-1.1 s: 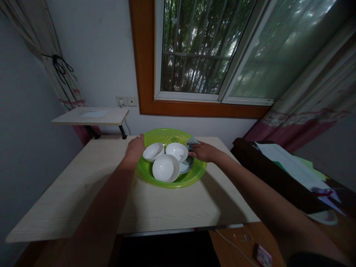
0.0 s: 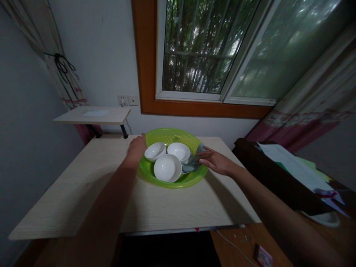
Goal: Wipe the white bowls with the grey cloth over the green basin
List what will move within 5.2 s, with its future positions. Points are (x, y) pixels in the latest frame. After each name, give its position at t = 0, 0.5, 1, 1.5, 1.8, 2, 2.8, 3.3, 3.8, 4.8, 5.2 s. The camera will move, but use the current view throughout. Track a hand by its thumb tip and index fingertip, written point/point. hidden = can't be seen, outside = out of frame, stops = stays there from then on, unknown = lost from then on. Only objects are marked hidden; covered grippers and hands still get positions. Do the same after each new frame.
grey cloth: (194, 159) (193, 148) (196, 161) (193, 155) (191, 142) (190, 140) (193, 142) (187, 139) (197, 156) (188, 141) (194, 143)
right hand: (200, 161)/(196, 166) (195, 151)/(193, 154) (201, 166)/(198, 170) (194, 153)/(197, 161) (190, 150)/(191, 152) (188, 148)/(186, 149) (195, 151)/(188, 151) (191, 148)/(184, 146) (198, 158)/(198, 161) (193, 141)/(191, 135) (201, 142)/(200, 144)

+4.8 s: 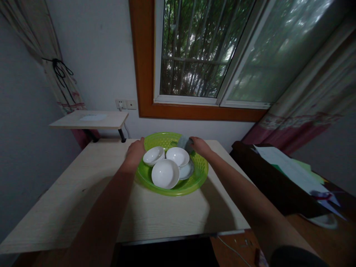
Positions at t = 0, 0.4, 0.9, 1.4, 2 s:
grey cloth: (186, 145) (193, 147) (196, 147) (194, 149) (195, 151)
right hand: (191, 144)/(189, 139) (199, 145)/(198, 148) (202, 142)/(203, 144) (199, 139)/(193, 142) (206, 145)/(199, 145)

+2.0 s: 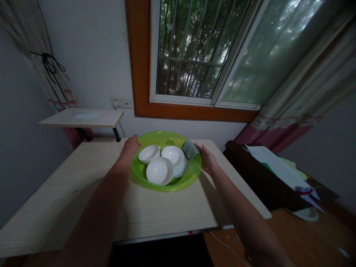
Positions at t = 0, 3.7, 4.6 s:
green plastic basin: (165, 160) hidden (156, 152)
right hand: (200, 144)/(193, 144) (193, 147)/(183, 145) (195, 149)/(183, 148)

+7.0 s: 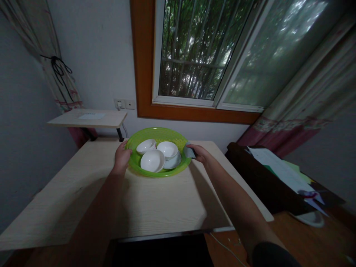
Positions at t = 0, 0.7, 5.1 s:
grey cloth: (189, 152) (189, 159) (192, 156)
right hand: (186, 146)/(185, 146) (186, 154)/(185, 154) (191, 153)/(195, 151)

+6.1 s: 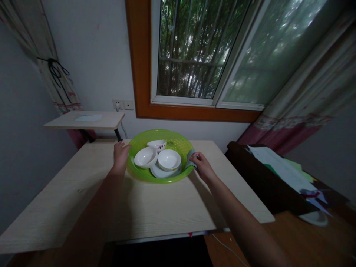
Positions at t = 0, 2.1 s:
left hand: (132, 146)/(124, 141) (136, 153)/(136, 143)

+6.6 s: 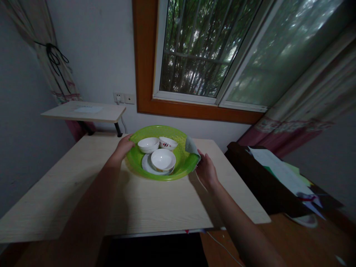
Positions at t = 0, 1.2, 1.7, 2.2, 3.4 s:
right hand: (203, 154)/(197, 150) (203, 151)/(197, 148) (197, 139)/(188, 141) (203, 151)/(194, 153) (201, 152)/(192, 153)

